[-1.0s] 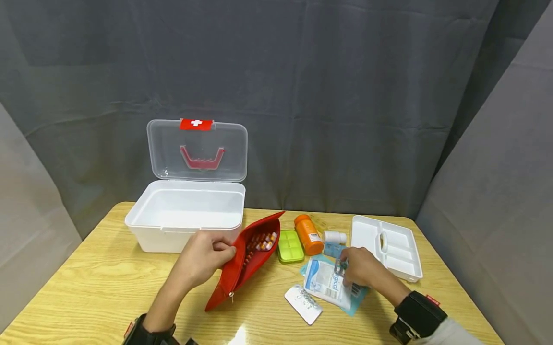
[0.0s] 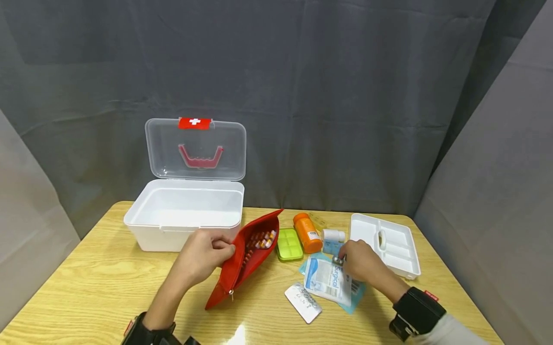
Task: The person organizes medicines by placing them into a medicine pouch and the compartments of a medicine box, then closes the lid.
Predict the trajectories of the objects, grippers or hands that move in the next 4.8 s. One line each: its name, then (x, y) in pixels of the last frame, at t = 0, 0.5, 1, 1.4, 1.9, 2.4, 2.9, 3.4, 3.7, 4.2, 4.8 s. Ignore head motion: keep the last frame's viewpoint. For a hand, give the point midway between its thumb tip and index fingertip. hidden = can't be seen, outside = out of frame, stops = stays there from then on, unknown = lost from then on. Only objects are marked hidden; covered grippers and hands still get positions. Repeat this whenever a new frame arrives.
blister pack of green-and-white capsules: (340, 263) (340, 254) (339, 252) (330, 251) (319, 247) (296, 240) (269, 234) (255, 240) (252, 242) (248, 248) (248, 251)
right hand: (350, 258) (350, 250) (346, 240) (335, 238) (324, 236) (303, 229) (280, 227) (269, 234) (265, 237) (260, 243) (259, 247)

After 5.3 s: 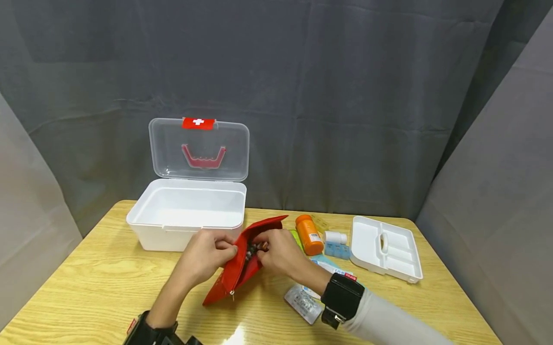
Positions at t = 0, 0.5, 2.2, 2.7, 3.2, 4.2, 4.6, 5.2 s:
silver foil blister pack: (303, 304) (303, 304) (301, 303) (302, 303) (302, 293) (290, 261) (273, 241) (257, 242)
right hand: (266, 246) (278, 246) (308, 292) (311, 287) (309, 278) (299, 252) (284, 237) (274, 236)

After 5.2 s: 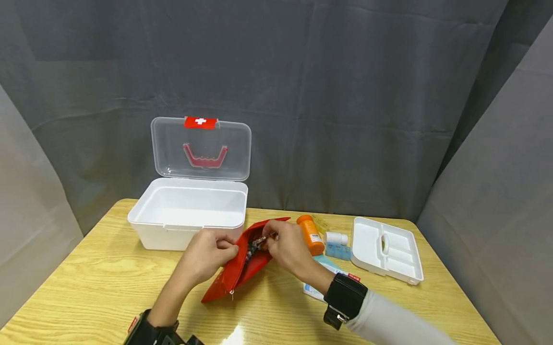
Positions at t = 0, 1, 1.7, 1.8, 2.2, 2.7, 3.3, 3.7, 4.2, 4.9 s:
white and blue dressing packet: (316, 288) (316, 288) (316, 288) (316, 288) (316, 288) (316, 288) (328, 285) (329, 286) (329, 290) (327, 292)
right hand: (276, 236) (272, 242) (283, 242) (286, 242) (305, 245) (324, 262) (331, 273) stops

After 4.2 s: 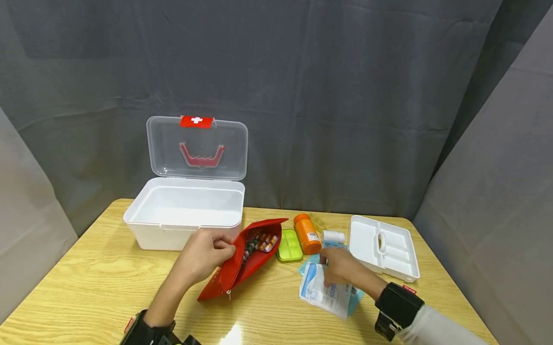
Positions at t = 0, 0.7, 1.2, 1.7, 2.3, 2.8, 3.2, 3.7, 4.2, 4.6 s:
white and blue dressing packet: (325, 289) (323, 291) (317, 284) (304, 257) (281, 242) (265, 241) (256, 245) (252, 246) (251, 247) (248, 251)
right hand: (332, 272) (332, 271) (327, 265) (320, 244) (300, 228) (288, 229) (276, 234) (273, 238) (271, 243) (265, 250)

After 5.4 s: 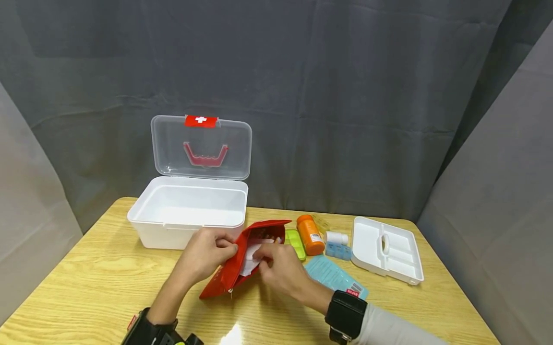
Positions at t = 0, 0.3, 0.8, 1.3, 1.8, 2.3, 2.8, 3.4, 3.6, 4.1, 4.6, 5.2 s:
flat teal packet with barcode: (336, 278) (336, 278) (336, 278) (336, 278) (336, 278) (334, 283) (334, 284) (336, 286) (339, 290) (328, 299) stops
right hand: (266, 258) (265, 260) (266, 260) (281, 245) (310, 244) (338, 267) (341, 273) (341, 277) (342, 278) (348, 274) (338, 284) (337, 284)

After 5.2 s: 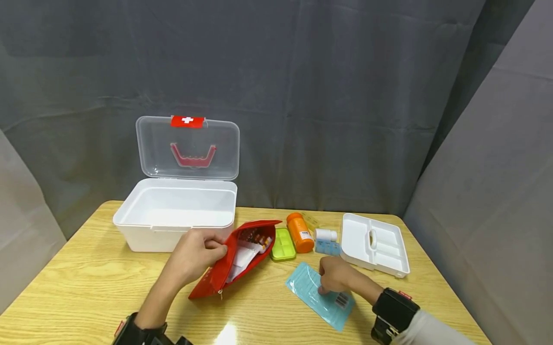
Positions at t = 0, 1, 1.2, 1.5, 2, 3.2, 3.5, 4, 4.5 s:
flat teal packet with barcode: (321, 296) (316, 285) (315, 284) (311, 279) (285, 251) (253, 255) (246, 259) (240, 261) (235, 266)
right hand: (327, 281) (323, 276) (323, 274) (324, 268) (307, 247) (281, 246) (272, 248) (258, 251) (252, 257)

